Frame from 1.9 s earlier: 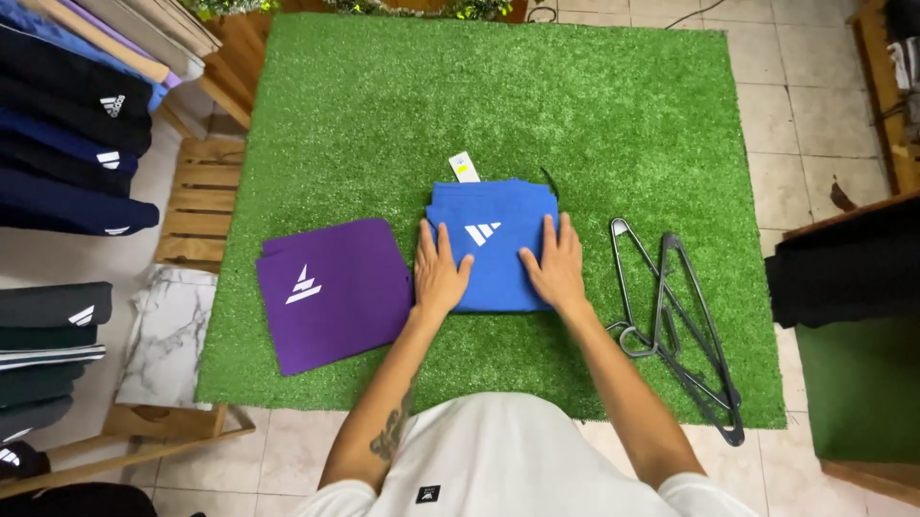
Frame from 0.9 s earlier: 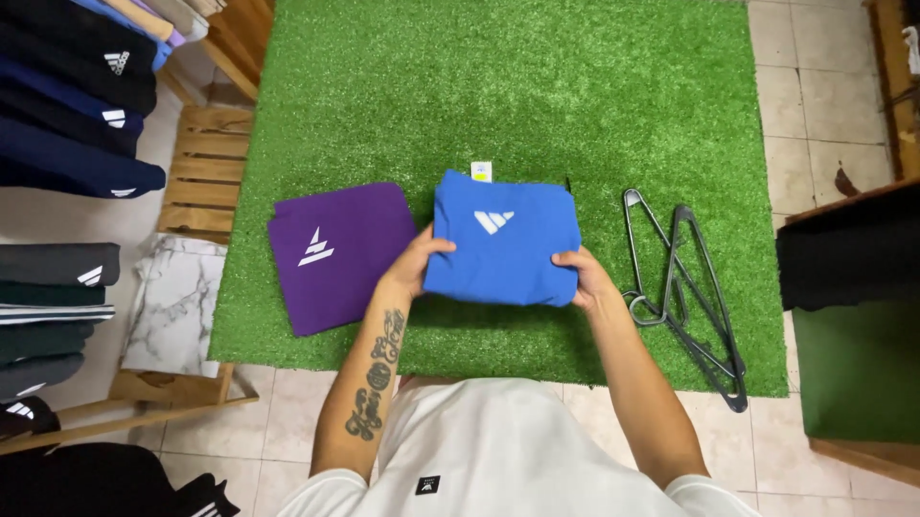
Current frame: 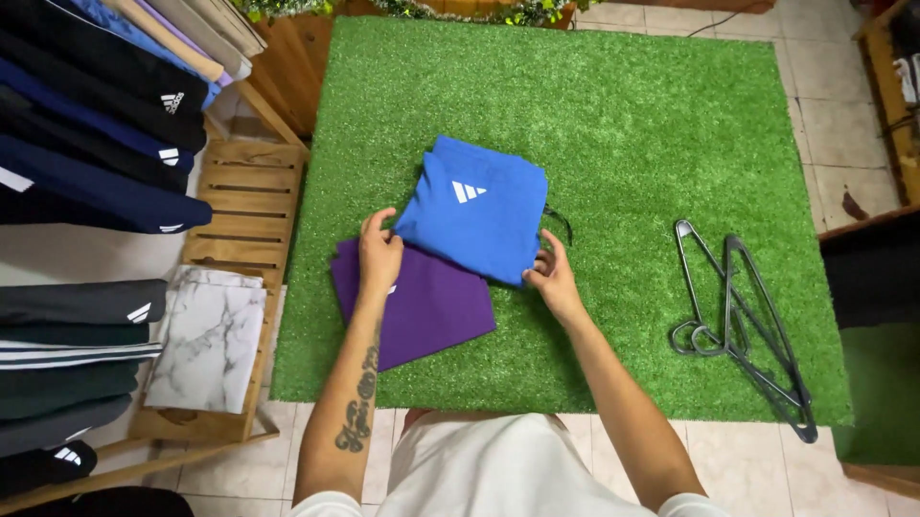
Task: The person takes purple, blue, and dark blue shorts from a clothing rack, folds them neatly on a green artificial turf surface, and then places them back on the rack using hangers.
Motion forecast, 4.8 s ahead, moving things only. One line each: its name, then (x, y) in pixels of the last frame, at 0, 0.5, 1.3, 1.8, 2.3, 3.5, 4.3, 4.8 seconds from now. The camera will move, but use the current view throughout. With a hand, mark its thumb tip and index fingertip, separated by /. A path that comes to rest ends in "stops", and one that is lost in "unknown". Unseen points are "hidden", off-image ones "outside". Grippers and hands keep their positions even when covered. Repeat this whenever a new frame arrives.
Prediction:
dark navy shorts: (98, 190) (98, 190) (98, 190) (98, 190) (98, 190) (98, 190) outside (59, 226)
left hand: (396, 241)/(393, 210) (421, 316)/(415, 291) (455, 427)/(439, 407) (353, 482)/(334, 464) (251, 507)/(238, 510) (141, 371)/(139, 355) (132, 306)/(158, 296) (153, 330)/(166, 312)
right hand: (521, 276)/(544, 230) (537, 356)/(541, 314) (447, 490)/(436, 484) outside outside outside outside (23, 233)/(17, 221)

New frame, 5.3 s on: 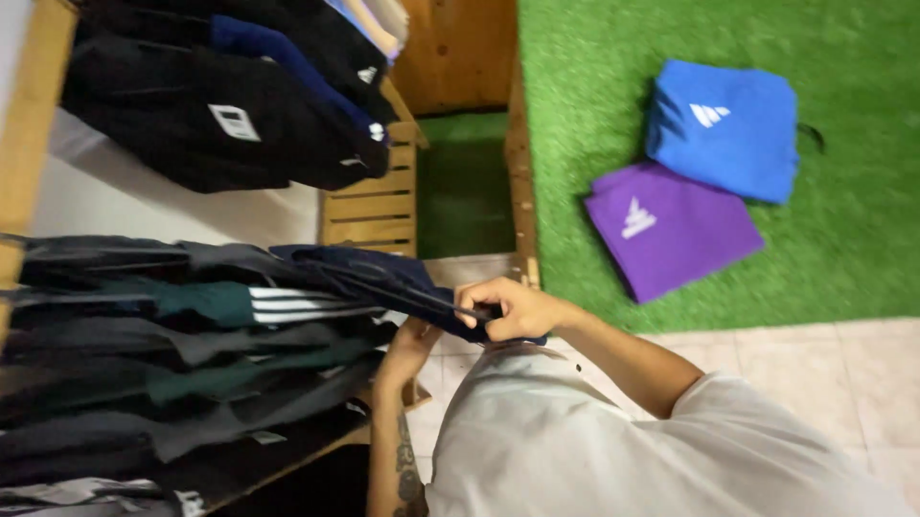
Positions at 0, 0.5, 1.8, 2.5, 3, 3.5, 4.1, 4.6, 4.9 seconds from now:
dark navy shorts: (395, 287) (505, 369) outside (850, 345) (778, 312) (772, 327) (749, 317) (772, 300) (731, 299)
black plastic hanger: (417, 292) (614, 444) outside outside outside outside outside stops
left hand: (447, 319)/(443, 306) (609, 445)/(590, 436) outside outside outside outside outside outside outside
right hand: (485, 336)/(472, 328) (664, 473)/(650, 470) outside outside outside outside outside outside outside

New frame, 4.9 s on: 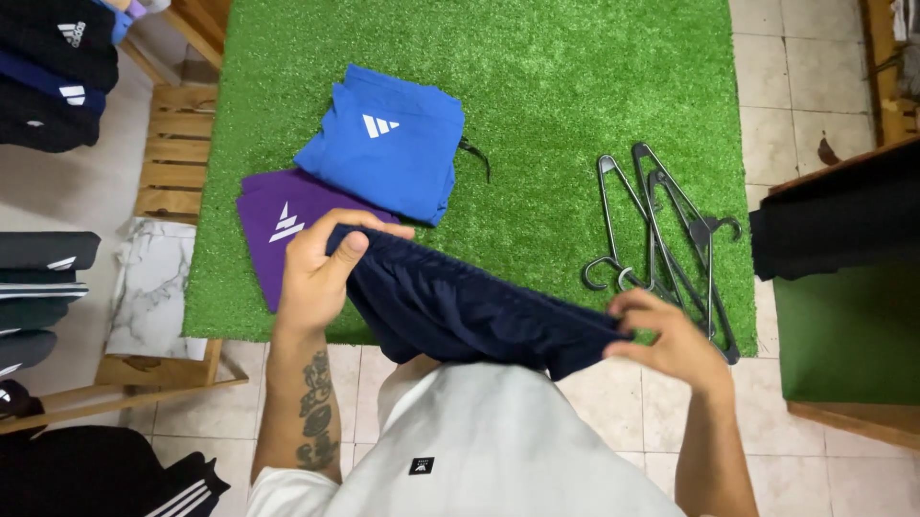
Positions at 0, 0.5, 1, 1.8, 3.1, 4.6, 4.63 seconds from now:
dark navy shorts: (474, 309) (544, 322) (588, 160) (577, 298) (542, 194) (546, 188) (547, 188)
left hand: (370, 230)/(389, 228) (378, 279)/(389, 277) (649, 264)/(626, 120) (575, 271)/(600, 222) (467, 254)/(460, 248) (513, 265)/(486, 252) (514, 265)/(487, 254)
right hand: (602, 355)/(619, 340) (732, 320)/(729, 297) (640, 298)/(643, 167) (690, 242)/(694, 246) (596, 281)/(637, 256) (630, 249)/(640, 250) (626, 251)/(637, 250)

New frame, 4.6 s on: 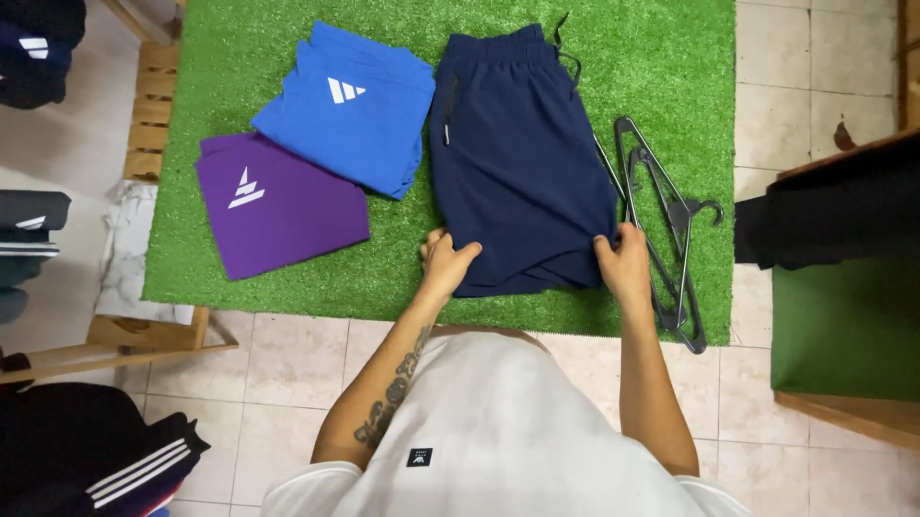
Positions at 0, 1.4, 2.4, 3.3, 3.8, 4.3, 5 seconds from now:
dark navy shorts: (520, 168) (472, 187) stops
left hand: (482, 247)/(459, 235) (412, 293)/(399, 276) (404, 271)/(432, 278) (442, 167)/(438, 148) (427, 156)/(410, 120) (481, 183)/(484, 135) (456, 224)/(429, 181)
right hand: (599, 237)/(611, 237) (493, 311)/(502, 246) (524, 301)/(497, 278) (554, 156)/(540, 142) (540, 147)/(555, 129) (503, 150)/(513, 112) (507, 185)/(546, 146)

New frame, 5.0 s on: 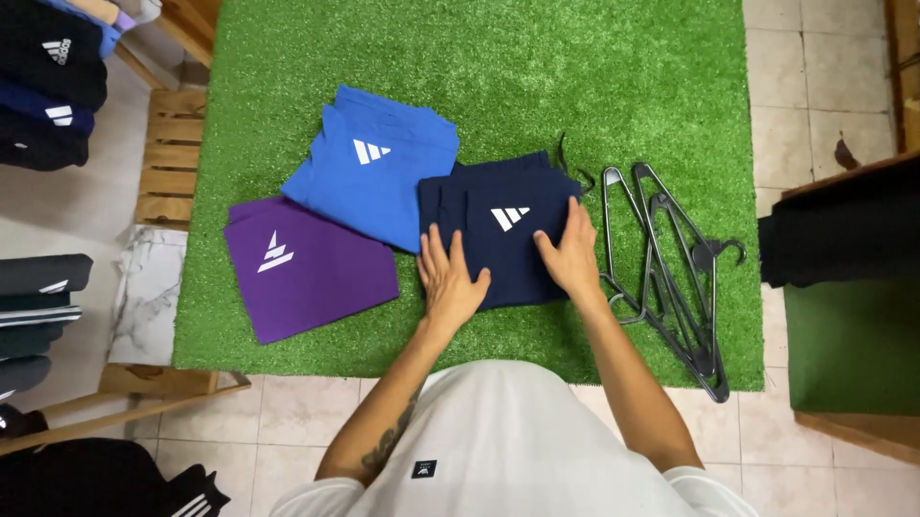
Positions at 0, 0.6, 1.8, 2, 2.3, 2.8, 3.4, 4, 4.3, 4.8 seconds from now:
purple shorts: (309, 267) (309, 267) (309, 267) (309, 267) (311, 266) (330, 287) (513, 305) (496, 325) (476, 322) (466, 307)
dark navy shorts: (503, 233) (510, 250) (548, 189) stops
black plastic hanger: (696, 276) (696, 276) (696, 276) (696, 276) (696, 276) (696, 276) (696, 276) (696, 276) (699, 272) (679, 268)
left hand: (486, 276)/(457, 234) (486, 267)/(459, 249) (357, 268)/(333, 248) (299, 279)/(247, 274) (295, 275)/(238, 279) (342, 293)/(327, 281) (474, 313)/(468, 280) (454, 293)/(443, 262) (424, 272)/(421, 233) (401, 231)/(400, 196)
right hand: (535, 236)/(573, 196) (548, 256)/(558, 204) (526, 306)/(519, 280) (506, 322)/(499, 299) (507, 321)/(497, 304) (508, 320)/(500, 306) (529, 309)/(531, 281) (575, 303)/(577, 272) (628, 311)/(631, 290) (636, 289)/(651, 269)

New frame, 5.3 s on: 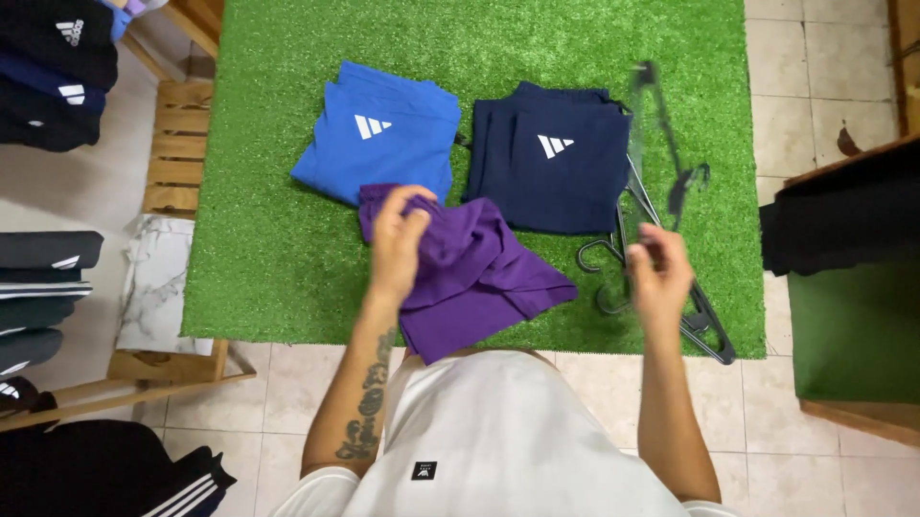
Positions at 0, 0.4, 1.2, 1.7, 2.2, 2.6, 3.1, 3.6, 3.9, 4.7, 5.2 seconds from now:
purple shorts: (464, 273) (457, 268) (457, 268) (456, 259) (402, 240) (444, 319) (452, 298) (457, 294) (458, 291) (458, 298) (415, 306)
black plastic hanger: (664, 187) (526, 232) (538, 273) (645, 224) (699, 263) (718, 261) (725, 236) (643, 235) (702, 249) (503, 263) (445, 273)
left hand: (428, 213)/(435, 195) (509, 251)/(522, 256) (502, 248)/(508, 266) (425, 162)/(432, 123) (328, 117)/(352, 92) (505, 273)/(521, 256) (486, 276)/(494, 247) (498, 263)/(496, 233) (477, 252)/(477, 228) (440, 288)/(412, 258) (362, 286)/(337, 258)
right hand: (632, 244)/(639, 225) (540, 266)/(547, 243) (595, 296)/(571, 283) (712, 222)/(694, 217) (750, 198)/(721, 209) (766, 183)/(762, 195) (786, 183)/(774, 190) (698, 192)/(663, 190) (769, 202)/(745, 203) (623, 235)/(602, 234) (499, 283)/(526, 270)

